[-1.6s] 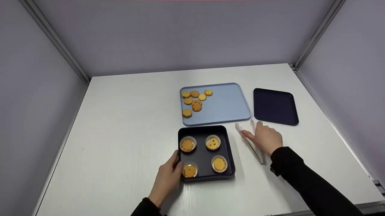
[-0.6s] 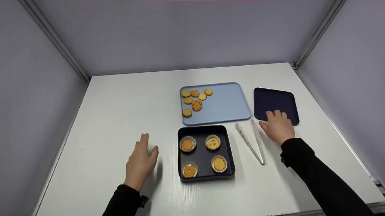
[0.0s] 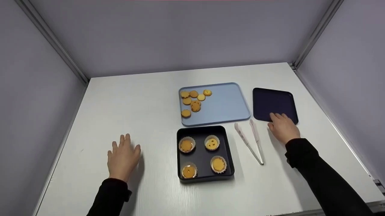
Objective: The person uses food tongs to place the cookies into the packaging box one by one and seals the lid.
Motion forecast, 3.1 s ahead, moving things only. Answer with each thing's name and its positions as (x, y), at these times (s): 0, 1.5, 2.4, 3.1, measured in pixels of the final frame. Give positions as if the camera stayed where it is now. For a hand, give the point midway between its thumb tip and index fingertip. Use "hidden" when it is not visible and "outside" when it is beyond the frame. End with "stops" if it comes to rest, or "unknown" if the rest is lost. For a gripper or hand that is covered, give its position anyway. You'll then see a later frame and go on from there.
right hand: (270, 119) (273, 128) (274, 122) (280, 101)

